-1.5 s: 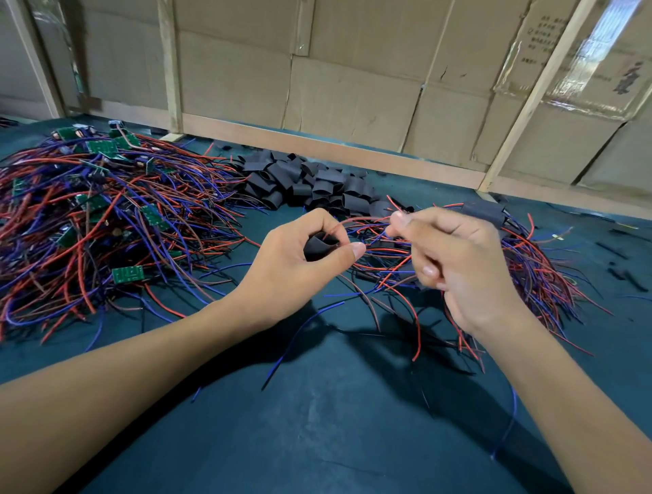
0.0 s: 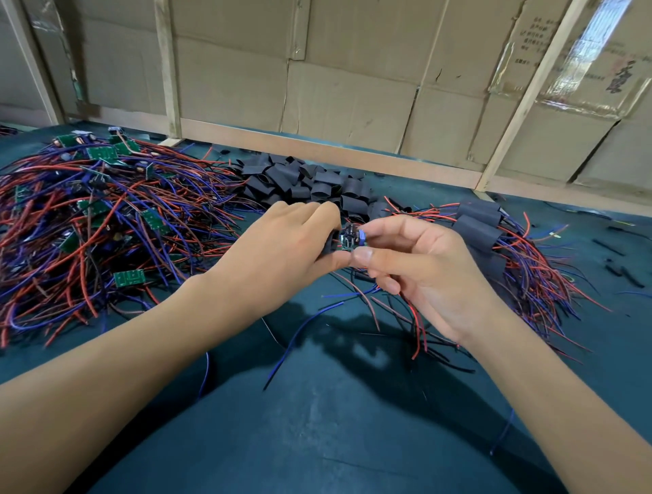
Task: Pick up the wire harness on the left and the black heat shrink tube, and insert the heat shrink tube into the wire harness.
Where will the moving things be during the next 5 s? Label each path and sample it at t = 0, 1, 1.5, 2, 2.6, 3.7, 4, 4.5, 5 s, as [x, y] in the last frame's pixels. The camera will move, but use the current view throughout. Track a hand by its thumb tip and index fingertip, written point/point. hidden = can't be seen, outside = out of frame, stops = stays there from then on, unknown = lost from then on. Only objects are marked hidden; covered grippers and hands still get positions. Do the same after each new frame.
wire harness with green circuit board: [349, 237] [343, 241] [344, 241] [345, 247] [338, 249] [346, 245] [342, 243] [340, 252] [340, 251]
left hand: [358, 256]/[324, 236] [360, 261]/[328, 233] [361, 250]/[328, 239] [351, 254]/[334, 230] [346, 255]/[331, 232] [340, 252]/[337, 230] [334, 249]/[333, 224] [323, 251]/[332, 230] [314, 255]/[331, 233]
right hand: [359, 262]/[360, 238] [363, 251]/[356, 239] [363, 251]/[354, 238] [359, 261]/[348, 246] [350, 261]/[343, 248] [348, 256]/[354, 244] [353, 254]/[344, 243] [346, 261]/[341, 255] [345, 261]/[338, 253]

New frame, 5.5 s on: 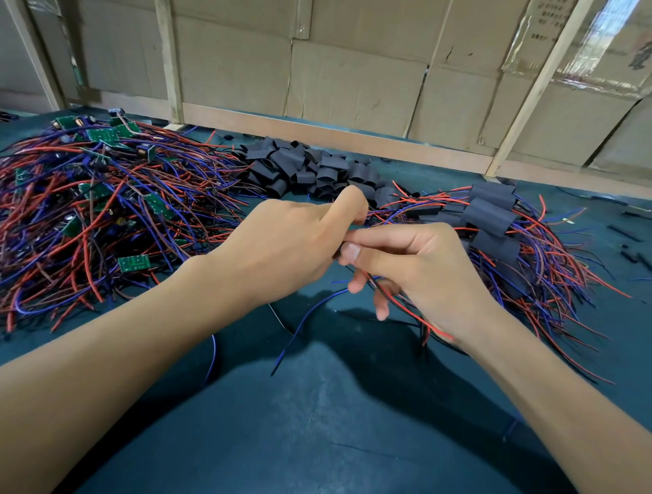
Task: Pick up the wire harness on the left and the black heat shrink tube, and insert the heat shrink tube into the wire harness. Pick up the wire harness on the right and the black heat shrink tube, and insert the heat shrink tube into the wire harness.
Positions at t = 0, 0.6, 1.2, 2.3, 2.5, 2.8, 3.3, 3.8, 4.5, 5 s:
wire harness with green circuit board: [346, 244] [370, 217] [492, 191] stops
black heat shrink tube: [355, 224] [364, 216] [494, 190] stops
wire harness with green circuit board: hidden hidden [252, 234] [372, 225] [377, 231] [389, 232] [396, 214] [380, 163] [479, 194] [492, 203]
left hand: [322, 243]/[345, 212] [353, 245]/[369, 174] [233, 230]/[237, 226] [367, 217]/[366, 215] [370, 207]/[370, 205] [366, 199]/[360, 172] [363, 250]/[373, 251] [340, 197]/[358, 206] [307, 165]/[307, 173] [291, 180]/[313, 165]
right hand: [351, 255]/[340, 250] [387, 206]/[387, 206] [522, 184]/[518, 194] [382, 260]/[374, 230] [364, 266]/[361, 251] [383, 228]/[380, 227] [416, 203]/[405, 201] [404, 234]/[383, 209] [423, 188]/[400, 198] [396, 217]/[423, 220]

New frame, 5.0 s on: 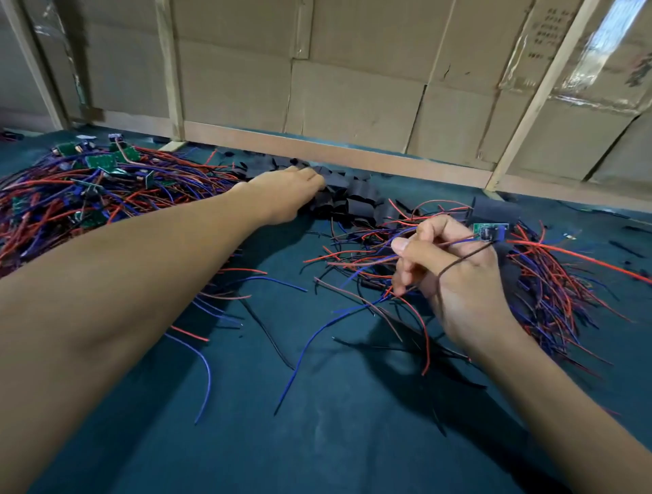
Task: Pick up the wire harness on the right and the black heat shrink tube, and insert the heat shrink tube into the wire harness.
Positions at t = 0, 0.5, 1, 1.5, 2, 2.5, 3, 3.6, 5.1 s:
wire harness with green circuit board: [490, 232] [486, 257] [474, 281] [512, 289] [499, 320] [413, 275] [396, 228] [376, 235] [358, 272]
black heat shrink tube: hidden hidden [316, 204] [335, 252] [338, 266] hidden hidden hidden hidden
left hand: [290, 199]/[312, 184] [309, 206]/[299, 187] [307, 210]/[308, 208] [345, 269]/[348, 234] [356, 267]/[358, 240] [328, 236]/[337, 220] [321, 242]/[326, 233] [345, 247]/[339, 223] [348, 269]/[375, 224]
right hand: [394, 244]/[421, 248] [369, 253]/[372, 251] [367, 251]/[373, 254] [390, 241]/[390, 234] [369, 260]/[380, 257] [370, 257]/[374, 221] [401, 240]/[373, 236] [390, 236]/[371, 243] [353, 277]/[357, 268]

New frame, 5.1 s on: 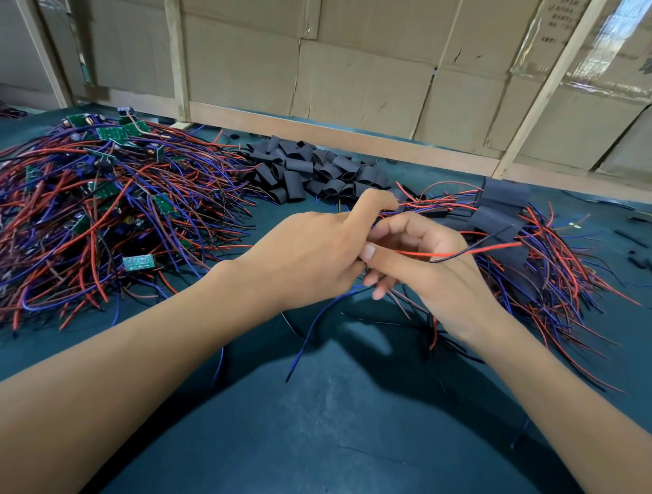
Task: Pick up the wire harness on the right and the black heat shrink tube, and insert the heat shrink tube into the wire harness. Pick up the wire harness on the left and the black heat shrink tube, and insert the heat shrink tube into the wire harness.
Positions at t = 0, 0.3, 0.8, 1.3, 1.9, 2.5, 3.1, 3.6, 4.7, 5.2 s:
wire harness with green circuit board: [369, 247] [364, 249] [485, 175] [500, 180] [503, 186] [505, 194] stops
black heat shrink tube: hidden hidden [485, 173] [499, 178] [503, 184] [507, 193] stops
loose blue wire: hidden hidden hidden [284, 259] [287, 268] [297, 276] [344, 261] [372, 266] [321, 305] [321, 305]
wire harness with green circuit board: hidden hidden hidden hidden hidden hidden hidden hidden [272, 254] [256, 219]
left hand: [359, 246]/[387, 199] [351, 253]/[387, 195] [346, 224]/[344, 179] [256, 230]/[242, 228] [295, 258]/[287, 251] [286, 267]/[290, 273] [367, 207]/[378, 190] [308, 233]/[309, 206] [261, 211]/[293, 192] [356, 229]/[393, 214]
right hand: [364, 252]/[368, 244] [361, 258]/[360, 248] [500, 188]/[503, 190] [522, 187]/[522, 184] [524, 175]/[560, 128] [399, 240]/[383, 235] [372, 256]/[377, 262] [367, 253]/[370, 273] [368, 257]/[373, 275] [356, 267]/[357, 263]

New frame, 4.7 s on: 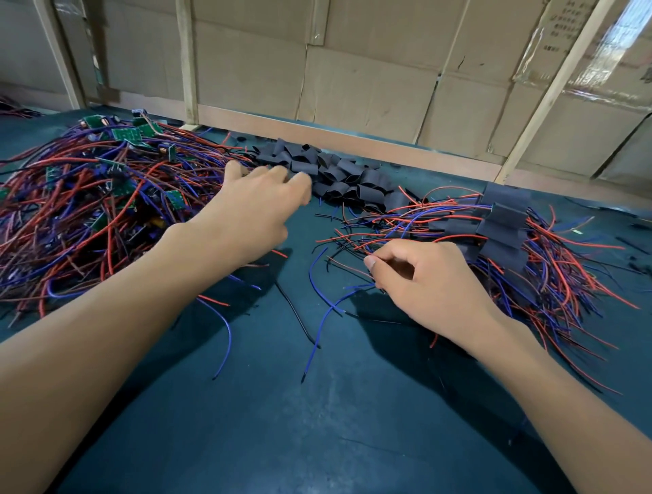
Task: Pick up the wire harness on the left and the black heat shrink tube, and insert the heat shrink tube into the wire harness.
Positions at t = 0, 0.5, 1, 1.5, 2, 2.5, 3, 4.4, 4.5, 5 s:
wire harness with green circuit board: [277, 253] [264, 218] [380, 250] [354, 221] [377, 201] [405, 202] [441, 195] [498, 180] [494, 178] [487, 184]
left hand: [268, 211]/[299, 193] [360, 229]/[397, 215] [378, 242]/[383, 214] [359, 238]/[351, 223] [355, 203]/[347, 203] [363, 217]/[360, 215] [305, 186]/[316, 176] [346, 242]/[337, 226] [346, 240]/[336, 228] [344, 244]/[333, 233]
right hand: [371, 257]/[376, 275] [360, 266]/[361, 263] [377, 262]/[361, 235] [426, 207]/[407, 200] [418, 209]/[398, 194] [416, 206]/[402, 197] [427, 200]/[422, 187] [475, 174]/[472, 177] [471, 174]/[470, 177] [464, 181]/[466, 178]

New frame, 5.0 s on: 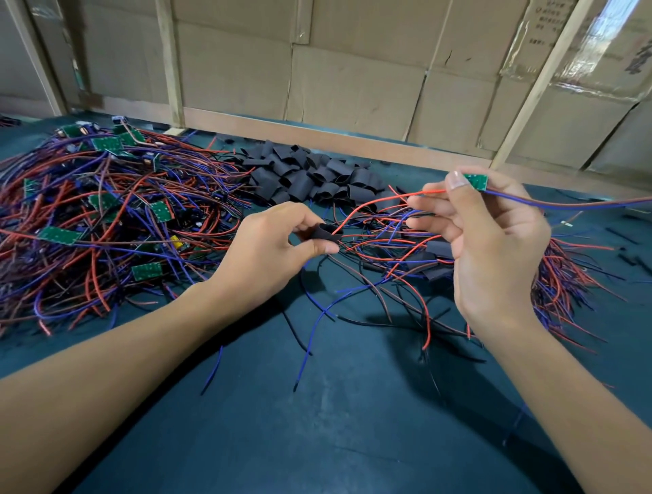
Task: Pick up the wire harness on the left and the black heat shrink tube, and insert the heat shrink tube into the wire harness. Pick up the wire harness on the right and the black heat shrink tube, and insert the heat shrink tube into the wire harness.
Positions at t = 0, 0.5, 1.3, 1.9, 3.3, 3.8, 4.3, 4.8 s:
wire harness with green circuit board: [475, 182] [442, 196] [366, 225] [362, 230] [504, 183] [500, 198] stops
black heat shrink tube: [322, 235] [326, 236] [335, 227] [337, 226] [502, 181] [500, 196] stops
wire harness with green circuit board: hidden hidden hidden hidden hidden hidden [339, 284] [385, 204]
left hand: [334, 247]/[322, 236] [339, 250]/[326, 233] [347, 242]/[332, 207] [350, 238]/[334, 209] [250, 231]/[261, 218] [309, 201]/[316, 171] [355, 198]/[357, 169] [339, 242]/[343, 245]
right hand: [451, 181]/[452, 178] [423, 199]/[423, 191] [378, 233]/[378, 230] [374, 233]/[375, 236] [537, 179]/[544, 177] [633, 183]/outside [315, 300]/[314, 279] [409, 205]/[403, 198]

